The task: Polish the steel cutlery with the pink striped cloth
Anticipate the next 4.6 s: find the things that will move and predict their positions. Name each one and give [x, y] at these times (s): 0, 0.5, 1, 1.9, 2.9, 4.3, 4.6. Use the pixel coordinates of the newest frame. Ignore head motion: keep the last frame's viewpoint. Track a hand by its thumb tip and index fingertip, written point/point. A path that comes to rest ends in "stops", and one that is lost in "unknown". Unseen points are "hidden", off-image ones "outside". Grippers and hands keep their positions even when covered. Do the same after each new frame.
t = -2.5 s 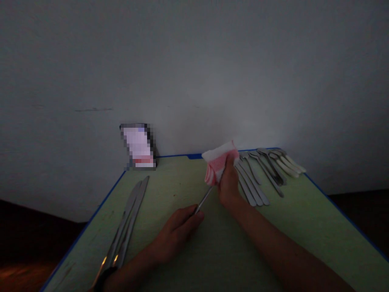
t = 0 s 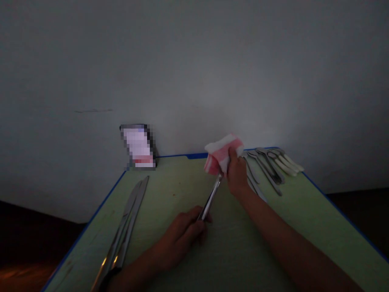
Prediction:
pink and white striped cloth: [222, 153] [242, 144] [193, 183] [198, 174] stops
steel table knife: [216, 186] [209, 182] [200, 176] [219, 194] [230, 179] [235, 184] [234, 183]
left hand: [205, 218]/[207, 234] [195, 210]/[194, 232] [196, 204]/[197, 221] [227, 214]/[225, 228] [231, 180]/[227, 173] [240, 178]/[239, 166] [236, 176]/[232, 164]
right hand: [230, 147]/[226, 164] [248, 139]/[240, 152] [205, 174]/[204, 169] [224, 190]/[221, 195] [252, 189]/[246, 179] [251, 189]/[246, 177] [252, 188]/[247, 176]

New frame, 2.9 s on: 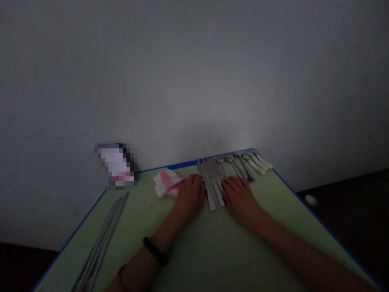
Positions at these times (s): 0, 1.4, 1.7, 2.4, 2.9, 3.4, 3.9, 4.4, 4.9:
pink and white striped cloth: [167, 183] [167, 183] [167, 183] [167, 183] [167, 183] [151, 192] [157, 207] [163, 195] [152, 189]
steel table knife: [107, 239] [107, 239] [107, 239] [107, 239] [107, 239] [112, 241] [135, 247] [126, 240] [126, 240]
left hand: [206, 186]/[204, 180] [215, 183]/[215, 172] [210, 182]/[208, 171] [119, 211]/[113, 213] [107, 225]/[109, 225] [125, 226]/[117, 229] [151, 225]/[141, 229] [158, 205]/[169, 188] [156, 176]/[165, 175]
right hand: [224, 192]/[220, 184] [224, 192]/[221, 182] [224, 192]/[221, 180] [172, 205]/[167, 188] [173, 208]/[170, 191] [169, 201]/[172, 179] [182, 194]/[178, 192] [179, 170]/[179, 184] [174, 176]/[185, 168]

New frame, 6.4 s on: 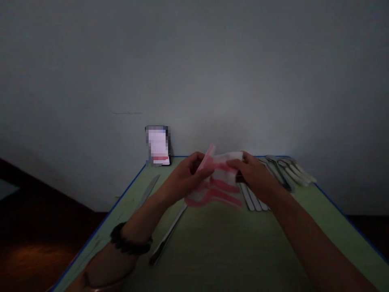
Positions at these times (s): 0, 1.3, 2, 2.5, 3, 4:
pink and white striped cloth: [216, 178] [215, 182] [207, 201] [243, 180] [241, 177] [218, 156]
steel table knife: [181, 214] [181, 214] [181, 214] [180, 214] [189, 208] [207, 194]
left hand: [213, 169]/[213, 166] [206, 170]/[208, 176] [211, 189]/[215, 188] [187, 209]/[185, 206] unknown
right hand: [228, 163]/[229, 163] [237, 174]/[230, 162] [230, 193]/[224, 175] [243, 169]/[243, 172] [241, 163]/[243, 169] [221, 177]/[221, 177]

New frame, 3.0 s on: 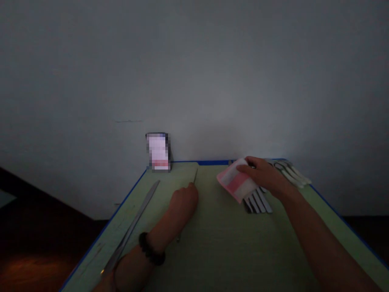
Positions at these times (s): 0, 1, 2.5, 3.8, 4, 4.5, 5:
pink and white striped cloth: [237, 181] [216, 163] [216, 175] [220, 169] [219, 173] [212, 180] [212, 180]
steel table knife: [189, 212] [207, 198] [218, 198] [220, 193] [219, 198] [214, 204] [213, 204]
right hand: [238, 167]/[241, 172] [219, 180]/[219, 180] [223, 169]/[223, 170] [228, 164]/[223, 167] [224, 172]/[221, 171] [220, 177]/[213, 179] [223, 174]/[217, 174]

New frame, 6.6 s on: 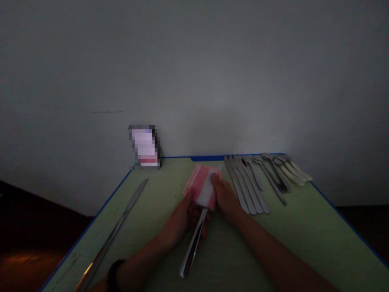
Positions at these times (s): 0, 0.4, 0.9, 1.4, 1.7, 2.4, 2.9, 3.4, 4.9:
pink and white striped cloth: [202, 187] [212, 178] [206, 179] [206, 178] [204, 179] [204, 181] [204, 181] [204, 181] [211, 179]
steel table knife: [204, 214] [211, 203] [208, 203] [206, 203] [205, 204] [205, 206] [205, 206] [205, 207] [213, 206]
left hand: [192, 191]/[209, 220] [206, 202]/[210, 226] [211, 210]/[213, 217] [205, 200]/[209, 211] [206, 199]/[207, 214] [208, 203]/[208, 216] [207, 202]/[207, 218] [207, 201]/[207, 219] [217, 220]/[216, 236]
right hand: [213, 176]/[209, 192] [222, 169]/[212, 173] [215, 173]/[209, 176] [210, 180]/[208, 178] [209, 180]/[207, 180] [209, 181]/[206, 181] [209, 181]/[206, 181] [208, 182]/[206, 182] [222, 168]/[210, 172]

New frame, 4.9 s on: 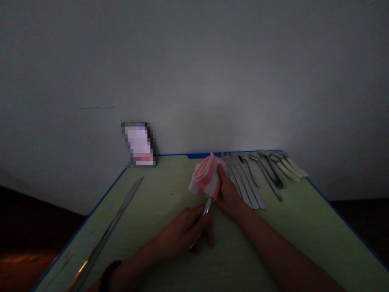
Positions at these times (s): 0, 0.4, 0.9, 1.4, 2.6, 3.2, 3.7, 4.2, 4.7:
pink and white striped cloth: [207, 176] [203, 179] [204, 178] [207, 176] [211, 177] [213, 177] [201, 176] [205, 170] [195, 177]
steel table knife: [208, 203] [203, 205] [206, 204] [207, 202] [208, 203] [210, 204] [200, 200] [200, 193] [197, 196]
left hand: [212, 217]/[212, 232] [210, 214]/[212, 215] [214, 223]/[207, 216] [212, 223]/[205, 217] [206, 217]/[205, 217] [208, 218]/[206, 219] [202, 202]/[208, 211] [202, 199]/[208, 207] [199, 190]/[202, 215]
right hand: [218, 165]/[206, 169] [215, 168]/[205, 178] [220, 164]/[206, 168] [223, 164]/[209, 164] [224, 165]/[212, 162] [227, 165]/[215, 164] [218, 167]/[207, 168] [214, 175]/[215, 172] [207, 176]/[202, 179]

